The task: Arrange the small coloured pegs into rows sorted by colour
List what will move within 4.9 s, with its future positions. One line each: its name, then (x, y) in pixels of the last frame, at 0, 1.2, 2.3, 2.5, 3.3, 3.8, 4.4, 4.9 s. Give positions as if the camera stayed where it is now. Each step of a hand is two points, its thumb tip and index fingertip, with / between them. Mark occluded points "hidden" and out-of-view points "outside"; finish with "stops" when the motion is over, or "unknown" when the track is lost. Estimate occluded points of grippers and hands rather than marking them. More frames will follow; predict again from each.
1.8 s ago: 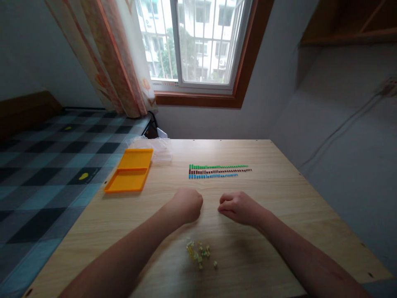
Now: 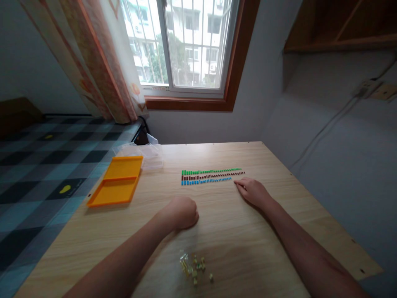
small cream peg: hidden hidden hidden (197, 257) (190, 254) (191, 234) (193, 236) (194, 238)
small cream peg: hidden hidden hidden hidden hidden (199, 258) (198, 261) (197, 245)
left hand: (196, 212)/(188, 215) (196, 211)/(189, 215) (188, 247)/(184, 234) (187, 253)/(184, 233) (186, 253)/(183, 234) (188, 234)/(181, 230) (195, 238)/(182, 231) (193, 236)/(181, 230)
right hand: (238, 185)/(234, 185) (236, 181)/(232, 178) (203, 220)/(213, 222) (199, 219)/(210, 221) (199, 256)/(193, 258) (199, 241)/(193, 243) (205, 270)/(202, 271) (205, 254)/(200, 254)

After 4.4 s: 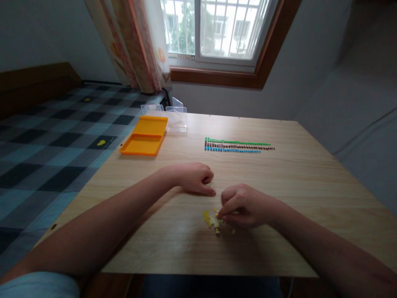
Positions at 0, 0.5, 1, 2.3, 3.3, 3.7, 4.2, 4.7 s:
small cream peg: (216, 214) (216, 201) (216, 196) hidden hidden hidden hidden hidden
left hand: (214, 195)/(201, 187) (212, 193)/(201, 185) (210, 192)/(200, 185) (201, 189)/(200, 185) stops
right hand: (225, 221)/(220, 223) (225, 209)/(218, 209) (224, 205)/(218, 206) (226, 221)/(232, 212) (227, 214)/(223, 217) (232, 217)/(226, 221) (233, 212)/(226, 217) (232, 222)/(227, 224)

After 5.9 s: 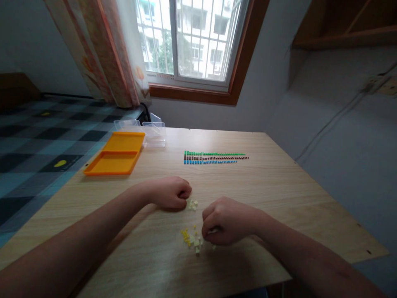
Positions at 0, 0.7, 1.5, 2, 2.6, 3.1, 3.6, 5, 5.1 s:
small green peg: hidden (208, 225) (247, 153) stops
left hand: (180, 203)/(177, 201) (183, 204)/(178, 201) (184, 172)/(174, 184) stops
right hand: (212, 237)/(209, 242) (214, 225)/(210, 227) (250, 151)/(249, 152) (247, 153)/(246, 155) stops

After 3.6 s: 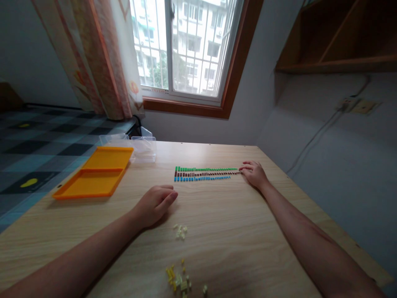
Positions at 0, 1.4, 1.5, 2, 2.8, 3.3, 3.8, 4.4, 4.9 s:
left hand: (176, 193)/(163, 207) (178, 194)/(163, 208) (178, 195)/(163, 208) (178, 194)/(163, 207) (177, 194)/(163, 208) (179, 195)/(164, 208) (182, 218)/(169, 215) (180, 225)/(172, 217) (183, 223)/(170, 217)
right hand: (243, 170)/(240, 170) (242, 169)/(238, 169) (242, 169)/(239, 169) (244, 169)/(240, 169) (243, 172)/(242, 171) (243, 173)/(241, 172) (246, 170)/(245, 169) (229, 206)/(226, 203) outside/(182, 286)

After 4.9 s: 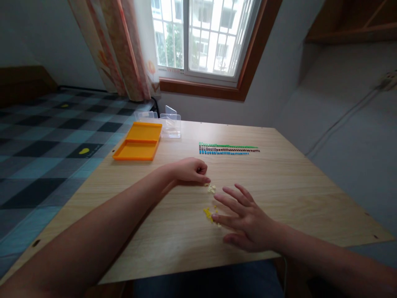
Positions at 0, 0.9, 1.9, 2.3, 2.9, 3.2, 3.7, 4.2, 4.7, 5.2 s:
small cream peg: (219, 226) (219, 226) (219, 226) (218, 225) (217, 193) hidden hidden hidden hidden hidden
small cream peg: hidden hidden hidden hidden hidden (226, 192) (226, 192) (226, 192) (225, 191) (223, 175)
left hand: (209, 182)/(198, 178) (210, 180)/(198, 179) (209, 180)/(197, 178) (209, 179)/(197, 178) (209, 172)/(195, 173) (207, 181)/(197, 176) (203, 183)/(196, 178) (211, 183)/(198, 179) (210, 185)/(198, 179) (209, 172)/(200, 174)
right hand: (226, 240)/(213, 219) (230, 200)/(222, 191) (229, 225)/(224, 222) (223, 229)/(219, 228) (220, 194)/(218, 189) (224, 181)/(219, 181) (230, 173)/(222, 178) (230, 186)/(228, 188) (229, 193)/(226, 194) (224, 175)/(222, 177)

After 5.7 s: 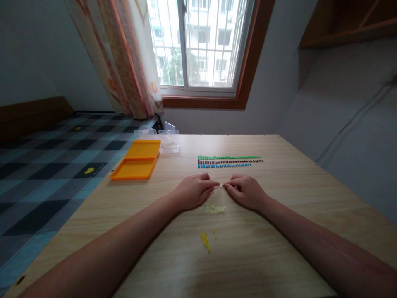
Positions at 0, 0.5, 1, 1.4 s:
small cream peg: (221, 186) (203, 174) (198, 172) (199, 172)
left hand: (213, 189)/(219, 186) (200, 180)/(204, 179) (193, 174)/(195, 173) (196, 175)/(196, 175)

